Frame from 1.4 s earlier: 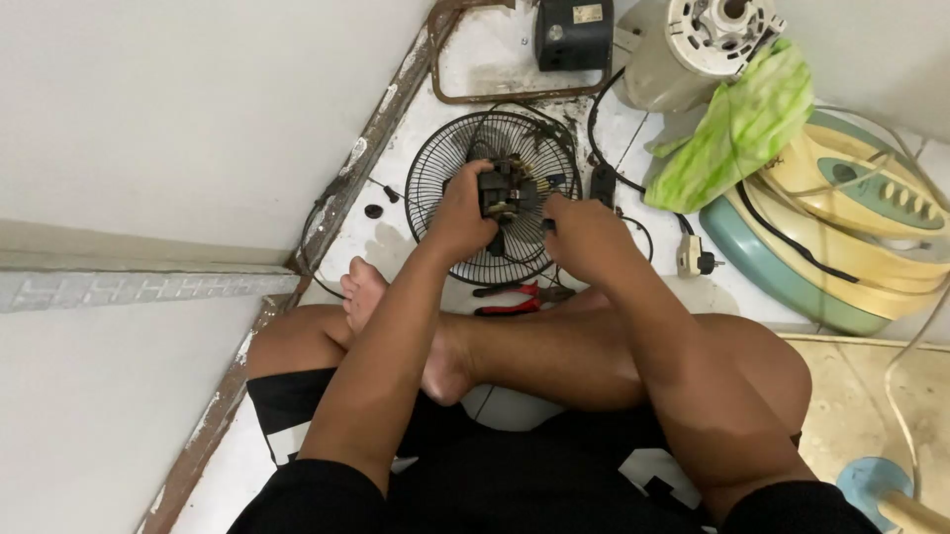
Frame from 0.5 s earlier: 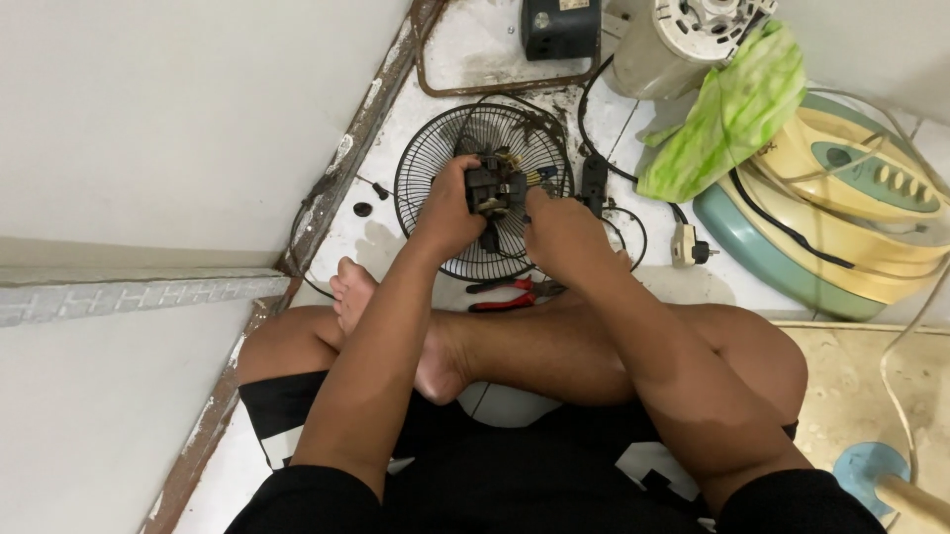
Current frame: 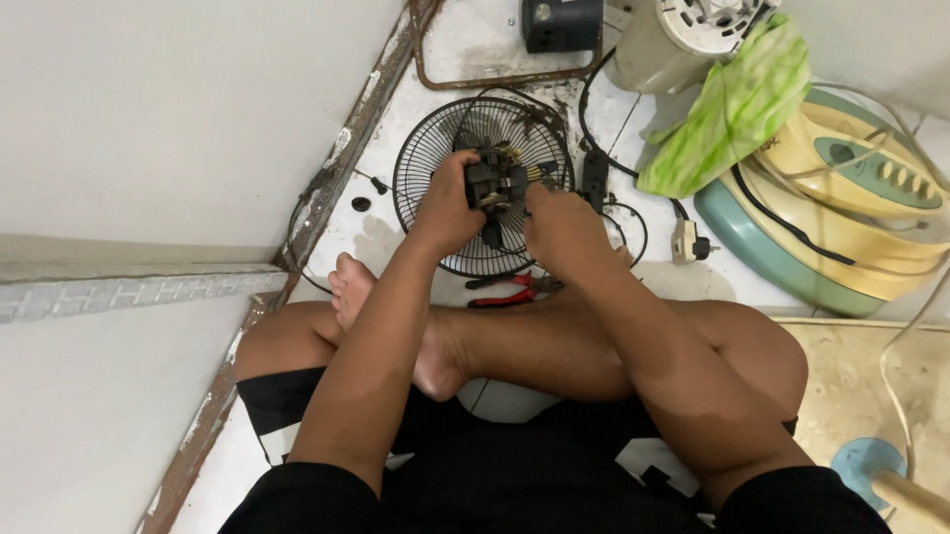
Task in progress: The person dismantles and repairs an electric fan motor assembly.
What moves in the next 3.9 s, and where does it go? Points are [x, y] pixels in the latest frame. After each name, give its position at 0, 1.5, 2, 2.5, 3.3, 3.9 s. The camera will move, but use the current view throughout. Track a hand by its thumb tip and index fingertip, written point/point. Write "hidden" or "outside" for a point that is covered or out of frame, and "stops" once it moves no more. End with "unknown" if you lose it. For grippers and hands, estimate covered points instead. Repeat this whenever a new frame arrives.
black fan motor assembly with wire grille: [490, 182] [475, 189] [470, 194] [466, 196] [464, 195] [461, 205]
left hand: [478, 213]/[474, 158] [470, 229]/[454, 170] [464, 229]/[455, 172] [461, 229]/[453, 171] [468, 206]/[454, 166] [482, 213]/[483, 172]
right hand: [534, 221]/[538, 212] [486, 176]/[494, 154] [493, 192]/[497, 176] [497, 189]/[491, 171] [487, 195]/[484, 166] [475, 199]/[466, 178]

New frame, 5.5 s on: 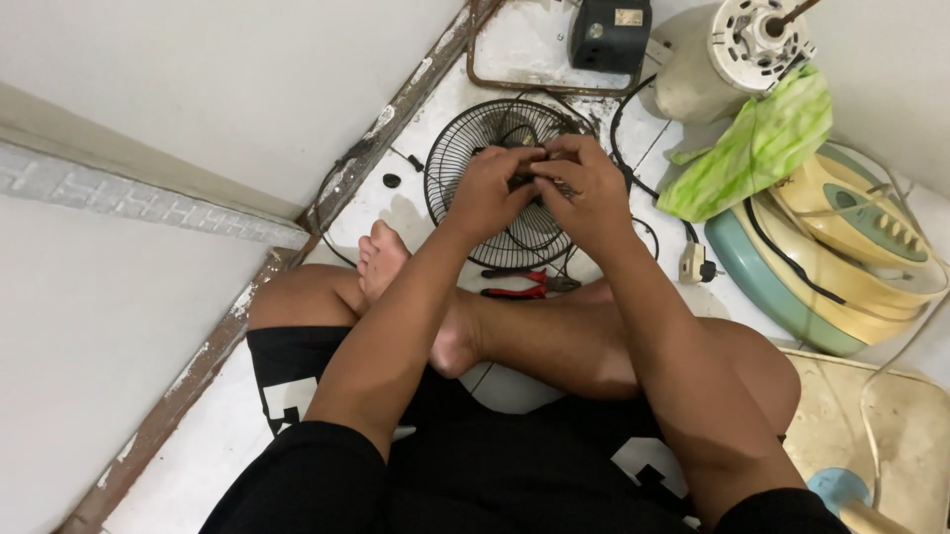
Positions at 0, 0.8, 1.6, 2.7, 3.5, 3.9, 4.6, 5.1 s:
left hand: [536, 191]/[541, 153] [529, 184]/[531, 150] [533, 191]/[528, 150] [513, 208]/[498, 155] [508, 208]/[494, 153] [507, 204]/[495, 156] [509, 211]/[494, 154] [487, 184]/[489, 165]
right hand: [540, 180]/[539, 162] [554, 179]/[542, 151] [552, 175]/[555, 147] [549, 174]/[556, 155] [537, 178]/[559, 168] [551, 179]/[557, 159] [544, 182]/[557, 165] [547, 181]/[564, 166]

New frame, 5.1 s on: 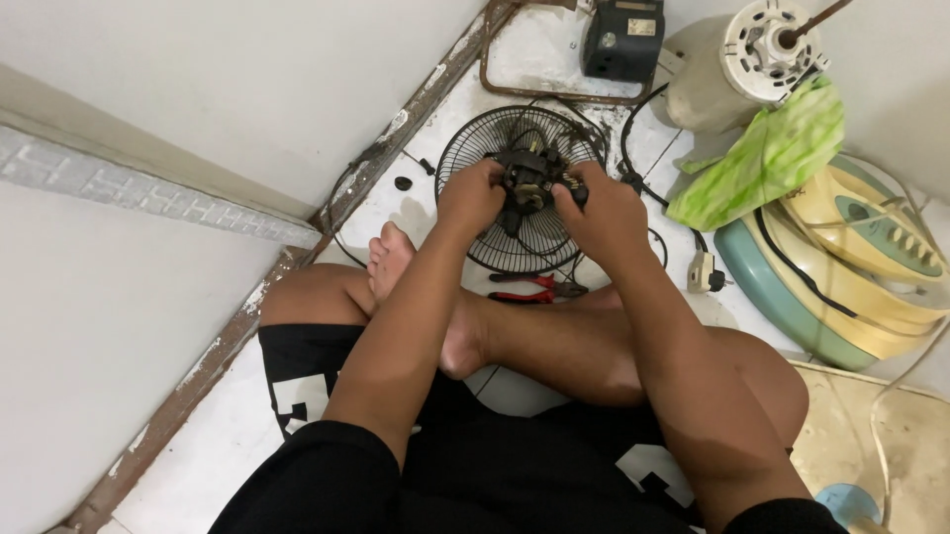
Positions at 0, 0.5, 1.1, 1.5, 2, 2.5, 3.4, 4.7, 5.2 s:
black-handled screwdriver: hidden hidden hidden hidden hidden hidden hidden [595, 233] [599, 214]
left hand: [499, 191]/[501, 173] [511, 193]/[503, 186] [510, 193]/[505, 182] [510, 193]/[505, 180] [511, 196]/[505, 185] [510, 194]/[503, 187] [507, 194]/[502, 186] [504, 207]/[501, 194] [495, 192]/[512, 142]
right hand: [557, 188]/[575, 174] [560, 188]/[577, 176] [561, 188]/[578, 175] [561, 189]/[579, 176] [559, 185]/[575, 168] [574, 182]/[587, 162] [566, 187]/[577, 159] [631, 240]/[602, 227] [636, 233]/[603, 210]

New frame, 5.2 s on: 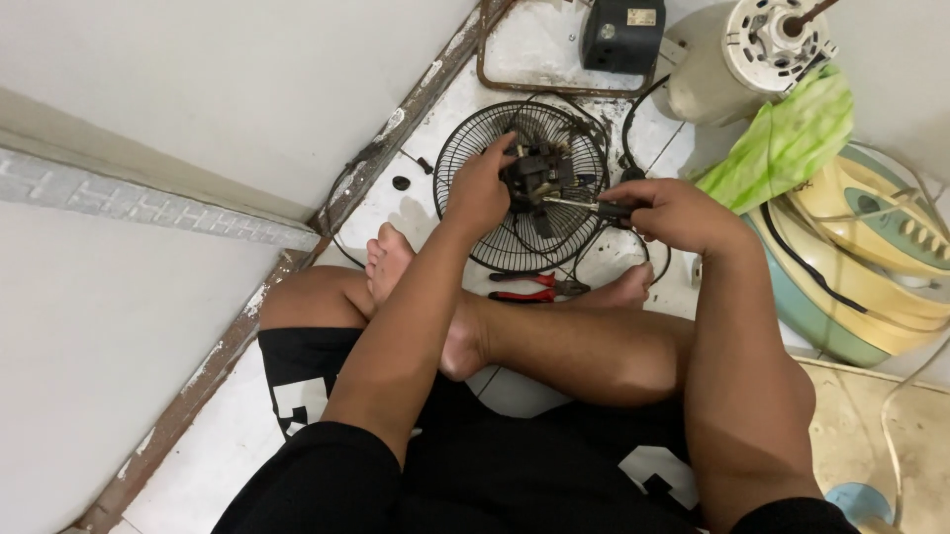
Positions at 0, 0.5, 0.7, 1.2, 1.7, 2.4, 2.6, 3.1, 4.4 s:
left hand: [494, 186]/[510, 134] [507, 191]/[518, 145] [509, 192]/[520, 147] [509, 193]/[521, 146] [509, 192]/[521, 147] [513, 191]/[522, 145] [515, 192]/[522, 145] stops
right hand: [637, 227]/[604, 203] [609, 225]/[591, 199] [606, 223]/[588, 197] [602, 225]/[588, 200] [599, 225]/[584, 199] [593, 214]/[577, 202] [564, 194]/[564, 176] [556, 172]/[576, 174] [556, 184]/[577, 150]

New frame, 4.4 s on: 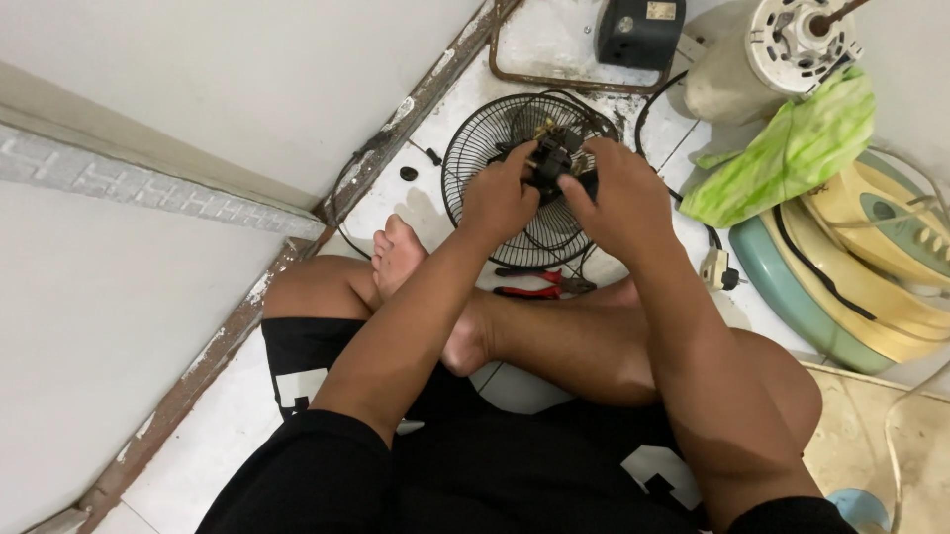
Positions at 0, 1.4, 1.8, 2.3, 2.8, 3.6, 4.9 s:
black-handled screwdriver: hidden [571, 219] [566, 216] [560, 205] [562, 196] [560, 198] [574, 196]
right hand: [568, 182]/[591, 148] [576, 236]/[571, 225] [574, 230]/[566, 204] [548, 195]/[562, 212] [555, 195]/[566, 212] [551, 192]/[565, 219] [563, 196]/[572, 200]

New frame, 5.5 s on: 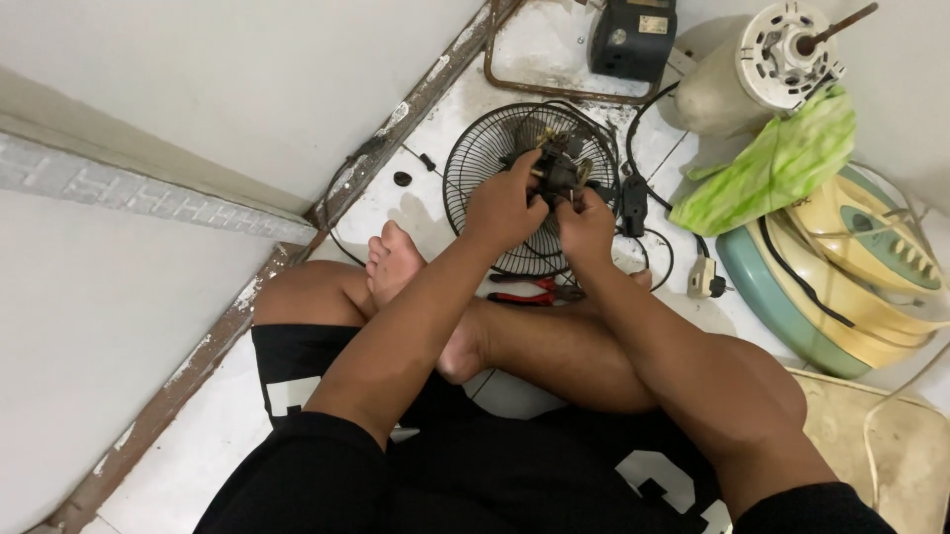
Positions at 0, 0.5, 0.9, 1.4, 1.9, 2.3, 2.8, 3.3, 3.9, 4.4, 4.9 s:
black-handled screwdriver: [574, 203] [575, 203] [570, 205] [569, 205] [572, 210] [572, 207] [660, 186] [655, 177] [640, 178] [636, 178] [632, 178]
left hand: [540, 201]/[537, 150] [541, 202]/[539, 151] [540, 203]/[539, 150] [541, 201]/[540, 151] [546, 202]/[541, 149] [554, 209]/[556, 183] [384, 155]/[381, 152] [428, 179]/[431, 173] [384, 181]/[380, 174] [389, 166]/[391, 163] [397, 174]/[393, 164]
right hand: [560, 200]/[559, 200] [574, 207]/[578, 206] [559, 203]/[574, 213] [561, 199]/[572, 214] [565, 206]/[572, 219] [567, 202]/[563, 224] [657, 184]/[646, 215] [644, 178]/[644, 205] [629, 182]/[632, 204] [625, 183]/[628, 206] [620, 184]/[624, 203]

